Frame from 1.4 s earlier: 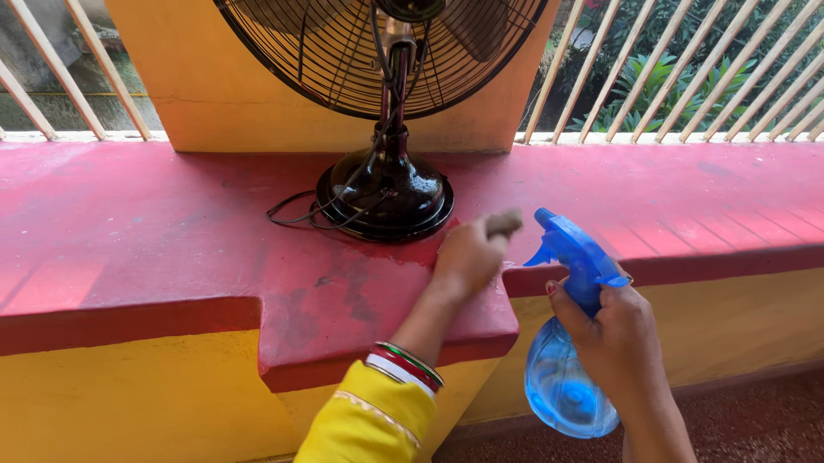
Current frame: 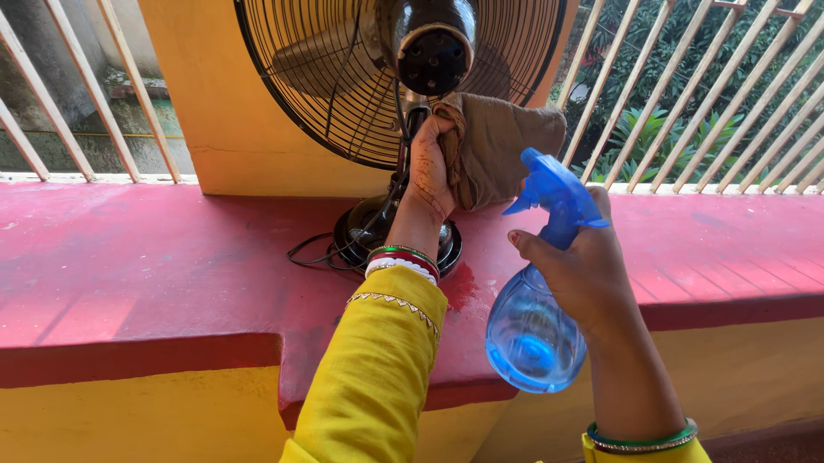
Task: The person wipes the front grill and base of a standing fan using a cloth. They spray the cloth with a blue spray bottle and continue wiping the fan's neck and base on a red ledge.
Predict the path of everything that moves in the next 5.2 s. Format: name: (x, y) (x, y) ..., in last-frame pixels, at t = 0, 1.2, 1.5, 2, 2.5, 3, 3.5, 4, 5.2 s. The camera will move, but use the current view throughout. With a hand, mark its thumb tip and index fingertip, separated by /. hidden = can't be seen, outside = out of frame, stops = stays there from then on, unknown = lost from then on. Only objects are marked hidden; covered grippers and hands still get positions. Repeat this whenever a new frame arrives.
blue spray bottle: (542, 289) (550, 316) (559, 312) (551, 324) (564, 323) (551, 287) (538, 246) (535, 248) (545, 245)
brown cloth: (500, 145) (501, 164) (503, 170) (508, 175) (509, 177) (507, 174) (495, 166) (488, 181) (482, 193)
left hand: (448, 118)/(470, 109) (452, 135)/(474, 130) (455, 140)/(475, 137) (459, 144)/(482, 137) (457, 146)/(483, 140) (463, 147)/(488, 138) (454, 145)/(473, 136) (449, 157)/(467, 148) (434, 168)/(457, 159)
right hand: (512, 237)/(533, 189) (514, 246)/(542, 223) (530, 241)/(563, 220) (511, 254)/(546, 233) (530, 251)/(568, 239) (525, 226)/(558, 209) (526, 186)/(555, 172) (529, 193)/(560, 184) (544, 191)/(603, 172)

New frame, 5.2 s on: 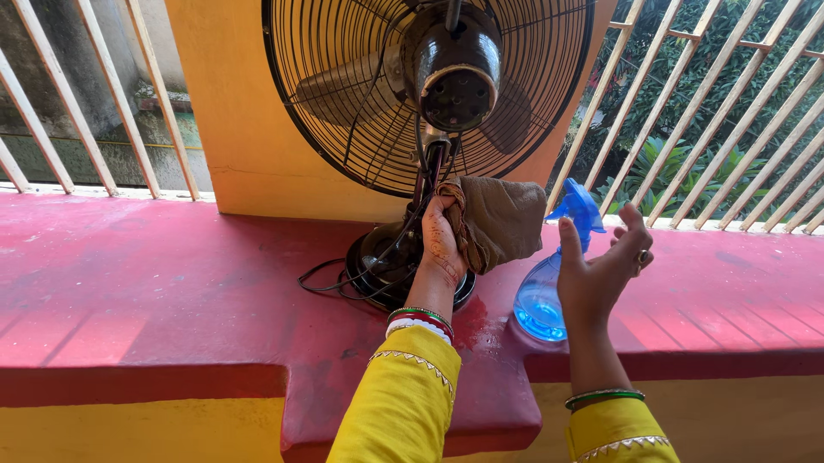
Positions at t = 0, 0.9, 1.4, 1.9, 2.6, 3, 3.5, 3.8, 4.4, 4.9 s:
brown cloth: (496, 221) (469, 225) (459, 226) (471, 236) (443, 227) (433, 244) (435, 229) (435, 236) (433, 241) (395, 232)
left hand: (448, 194)/(471, 185) (419, 204)/(444, 187) (416, 214)/(426, 181) (417, 218)/(432, 204) (410, 238)/(413, 223) (413, 245)/(408, 230) (423, 248)/(400, 224) (415, 244)/(399, 221) (405, 238)/(394, 219) (372, 239)/(370, 227)
right hand: (560, 224)/(621, 208) (490, 220)/(522, 219) (469, 228)/(475, 214) (473, 226)/(489, 211) (442, 250)/(456, 227) (413, 278)/(425, 257) (434, 243)/(451, 224) (440, 233)/(450, 221) (408, 270)/(411, 247) (377, 281)/(375, 261)

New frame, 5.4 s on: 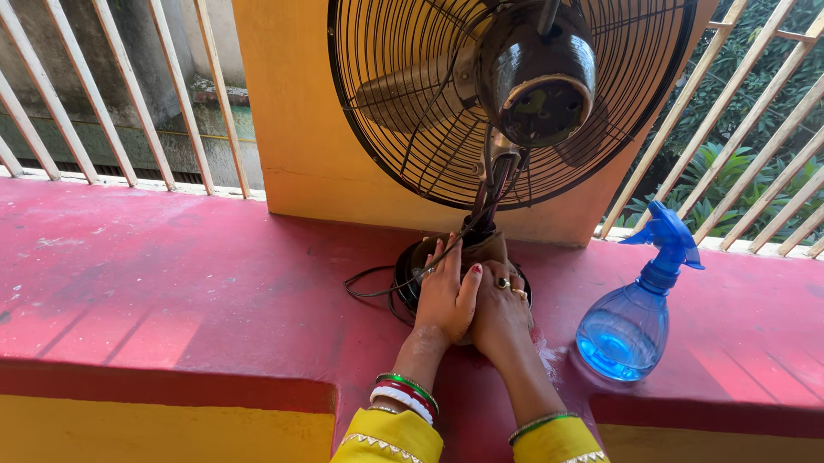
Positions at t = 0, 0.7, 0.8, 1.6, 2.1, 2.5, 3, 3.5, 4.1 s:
brown cloth: (482, 255) (491, 262) (496, 256) (499, 246) (501, 270) (493, 269) (499, 277) (473, 273) (477, 274)
left hand: (474, 268)/(458, 237) (477, 263)/(459, 234) (477, 263)/(460, 234) (485, 267)/(458, 235) (479, 267)/(459, 239) (472, 265)/(453, 241) (465, 260)/(463, 241) (441, 255)/(446, 244) (444, 264)/(440, 242)
right hand: (466, 301)/(478, 270) (500, 255)/(507, 247) (494, 264)/(504, 253) (519, 236)/(516, 226) (504, 269)/(511, 257) (500, 260)/(501, 241) (498, 287)/(507, 267) (463, 313)/(450, 282) (422, 291)/(424, 262)

